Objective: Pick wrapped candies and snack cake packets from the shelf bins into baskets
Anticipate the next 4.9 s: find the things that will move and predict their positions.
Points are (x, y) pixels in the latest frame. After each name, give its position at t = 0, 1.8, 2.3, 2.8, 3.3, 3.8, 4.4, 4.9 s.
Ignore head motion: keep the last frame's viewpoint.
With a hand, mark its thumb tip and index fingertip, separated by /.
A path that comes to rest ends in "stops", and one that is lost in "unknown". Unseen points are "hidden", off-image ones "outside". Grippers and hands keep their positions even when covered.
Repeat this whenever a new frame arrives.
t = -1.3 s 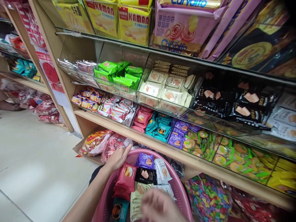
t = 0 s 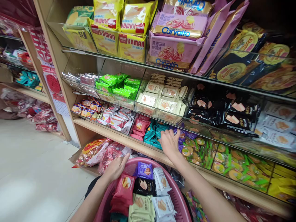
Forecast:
pink plastic basket: (143, 200) outside (143, 211) (140, 193) (141, 189) (141, 184) stops
teal snack packet: (162, 131) outside outside hidden hidden hidden hidden hidden
left hand: (129, 154)/(123, 166) (129, 155)/(124, 169) (129, 155)/(124, 168) (128, 154)/(123, 166) (126, 156)/(126, 166) (123, 163)/(128, 155) (125, 160)/(129, 158) (125, 159)/(129, 159)
right hand: (164, 137)/(162, 136) outside unknown

